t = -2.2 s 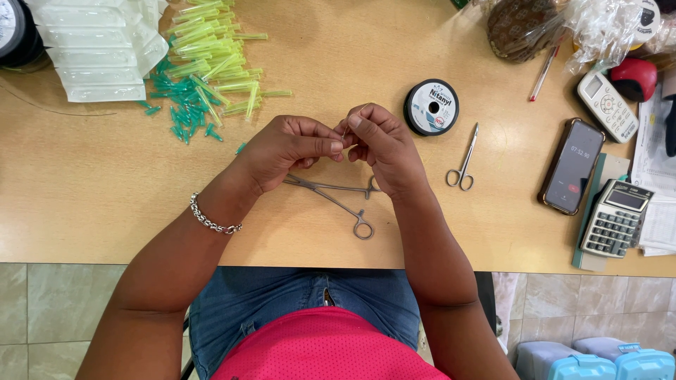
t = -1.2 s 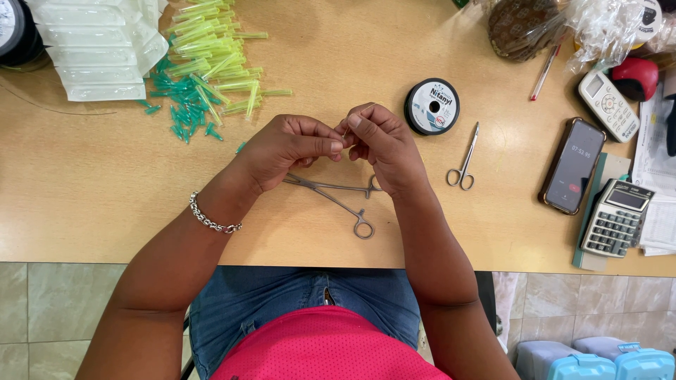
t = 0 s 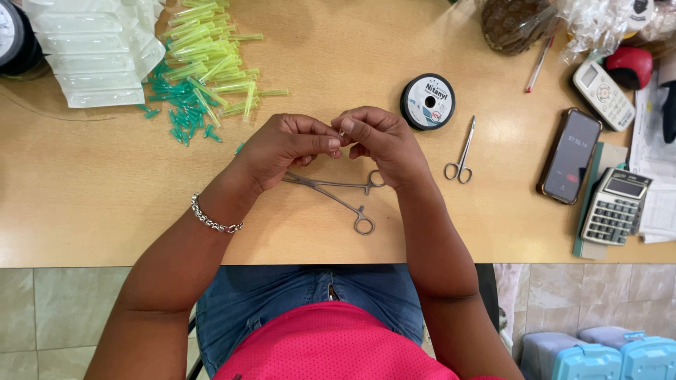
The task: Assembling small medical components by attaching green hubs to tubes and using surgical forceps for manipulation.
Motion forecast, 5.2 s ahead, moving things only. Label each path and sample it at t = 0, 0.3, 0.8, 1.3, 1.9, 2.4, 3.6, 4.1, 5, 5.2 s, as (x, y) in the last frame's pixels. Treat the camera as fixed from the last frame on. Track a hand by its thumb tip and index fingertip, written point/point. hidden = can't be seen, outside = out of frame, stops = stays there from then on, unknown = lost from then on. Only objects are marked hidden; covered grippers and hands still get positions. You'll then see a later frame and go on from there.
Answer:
small steel scissors: (464, 155) (464, 155) (479, 162) (464, 199) (351, 196) (355, 192) (452, 175) stops
fine needle with nylon thread: (341, 135) (335, 127) (340, 131) (338, 126) (347, 147) (353, 154) (334, 125) (342, 136) stops
left hand: (339, 145)/(340, 138) (340, 136)/(338, 135) (336, 129)/(335, 126) (335, 124)/(334, 124) (342, 143)/(345, 144) (348, 149)/(350, 149) (335, 136)/(337, 133) (342, 145)/(342, 139) stops
right hand: (342, 123)/(340, 125) (421, 149)/(424, 138) (459, 177)/(470, 169) (446, 204)/(457, 202) (324, 202)/(363, 185) (337, 200)/(359, 195) (348, 105)/(336, 109) (341, 123)/(336, 123) (340, 120)/(345, 124) (340, 119)/(343, 123)

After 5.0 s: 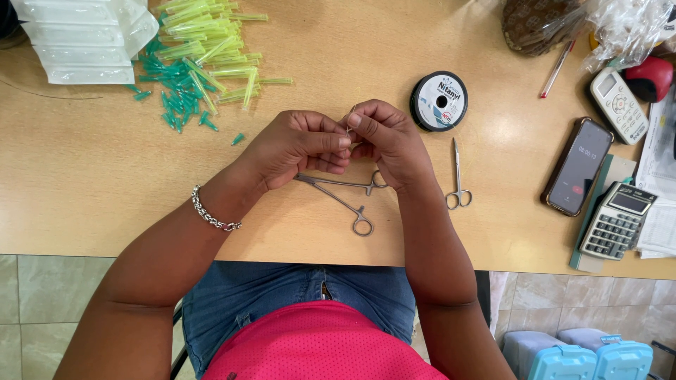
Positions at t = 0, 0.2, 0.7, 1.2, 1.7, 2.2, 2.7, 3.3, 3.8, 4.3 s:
long steel surgical forceps: (334, 190) (334, 190) (334, 190) (334, 190) (334, 190) (334, 190) (334, 190) (335, 194) (355, 209) (359, 183)
fine needle with nylon thread: (349, 133) (349, 133) (349, 132) (349, 133) (348, 133) (349, 134) (346, 134) (337, 109) (337, 109) (362, 152)
left hand: (349, 143)/(348, 138) (349, 143)/(348, 138) (349, 143)/(348, 138) (348, 144)/(348, 138) (349, 143)/(348, 138) (350, 143)/(349, 143) (340, 142)/(342, 135) (335, 122)/(335, 118) (334, 118)/(335, 113) (355, 160)/(358, 151)
right hand: (347, 115)/(352, 120) (348, 114)/(351, 119) (351, 112)/(354, 117) (353, 112)/(353, 116) (349, 121)/(347, 120) (346, 126)/(349, 131) (359, 123)/(351, 117) (371, 236)/(374, 195) (341, 278)/(368, 236) (380, 257)/(329, 227)

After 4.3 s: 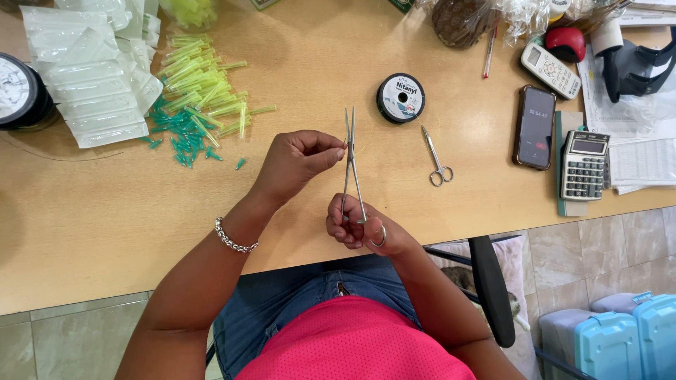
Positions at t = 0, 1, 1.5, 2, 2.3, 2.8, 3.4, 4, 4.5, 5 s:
fine needle with nylon thread: (348, 147) (349, 153) (349, 154) (348, 152) (343, 142) (337, 138) (345, 152) stops
right hand: (383, 224)/(335, 220) (390, 226)/(345, 227) (386, 223)/(352, 231) (374, 216)/(352, 235) (400, 223)/(339, 231) (396, 226)/(334, 237) (399, 213)/(339, 232) (397, 211)/(346, 233) (381, 213)/(353, 233) (392, 209)/(352, 234)

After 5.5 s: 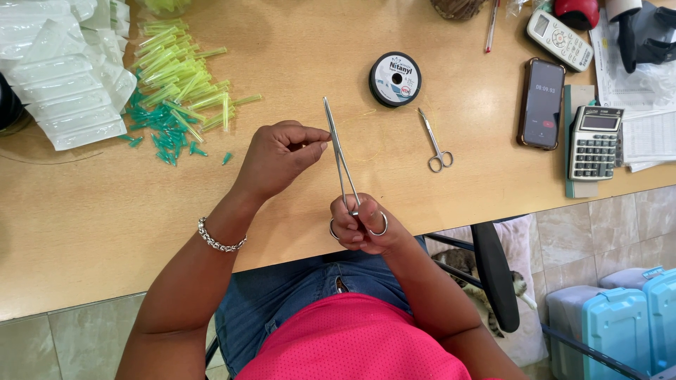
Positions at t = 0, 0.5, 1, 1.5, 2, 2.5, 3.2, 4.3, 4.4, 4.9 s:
long steel surgical forceps: (341, 165) (342, 190) (316, 188) stops
fine needle with nylon thread: (332, 140) (303, 111) (296, 111) (307, 117) (315, 118) (309, 117) (306, 115) (319, 118) (305, 122) (293, 126)
left hand: (323, 147)/(330, 136) (302, 115)/(302, 104) (300, 117)/(297, 101) (308, 129)/(307, 122) (313, 134)/(317, 128) (308, 129)/(312, 126) (305, 128)/(313, 122) (308, 140)/(319, 125) (292, 119)/(299, 101) (282, 108)/(287, 89)
right hand: (377, 200)/(351, 226) (344, 254)/(357, 224) (355, 210)/(351, 184) (312, 103)/(313, 105) (321, 100)/(316, 106) (316, 100)/(310, 107) (314, 103)/(310, 106) (324, 103)/(321, 100) (309, 121)/(314, 117) (305, 132)/(303, 129)

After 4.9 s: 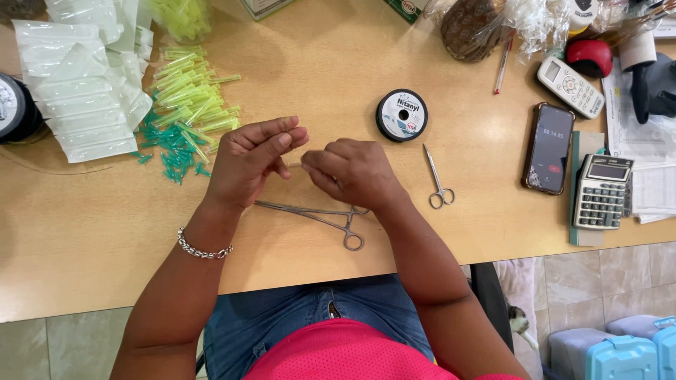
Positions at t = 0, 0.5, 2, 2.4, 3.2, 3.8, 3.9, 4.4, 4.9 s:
fine needle with nylon thread: (298, 157) (296, 161) (312, 153) (311, 157) (316, 162) (312, 153) (312, 151) (313, 160) (309, 158)
left hand: (288, 140)/(295, 122) (298, 143)/(304, 127) (311, 161)/(318, 157) (311, 166)/(316, 161) (311, 164)/(308, 139) (310, 156)/(310, 152) (309, 154)/(308, 150) (315, 158)/(313, 157) (303, 163)/(305, 160)
right hand: (308, 165)/(307, 161) (307, 163)/(307, 160) (336, 133)/(335, 120) (317, 163)/(312, 136) (316, 151)/(315, 149) (315, 144)/(317, 145) (315, 142)/(317, 143) (303, 164)/(296, 129) (302, 160)/(297, 147)

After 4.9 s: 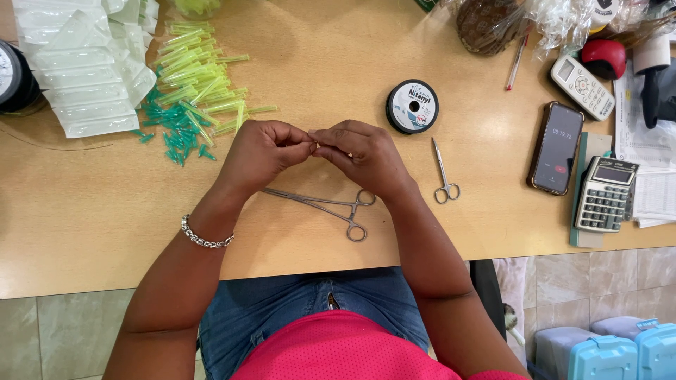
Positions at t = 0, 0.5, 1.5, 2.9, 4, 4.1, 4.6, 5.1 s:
fine needle with nylon thread: (318, 146) (319, 147) (323, 131) (324, 132) (322, 141) stops
left hand: (312, 150)/(313, 147) (312, 148)/(314, 143) (311, 127)/(317, 126) (316, 131)/(321, 127) (315, 138)/(319, 142) stops
right hand: (312, 147)/(307, 134) (323, 140)/(318, 141) (338, 128)/(334, 128) (319, 146)/(325, 110) (332, 135)/(334, 122) (330, 137)/(331, 127) (326, 148)/(333, 139) (329, 146)/(332, 139)

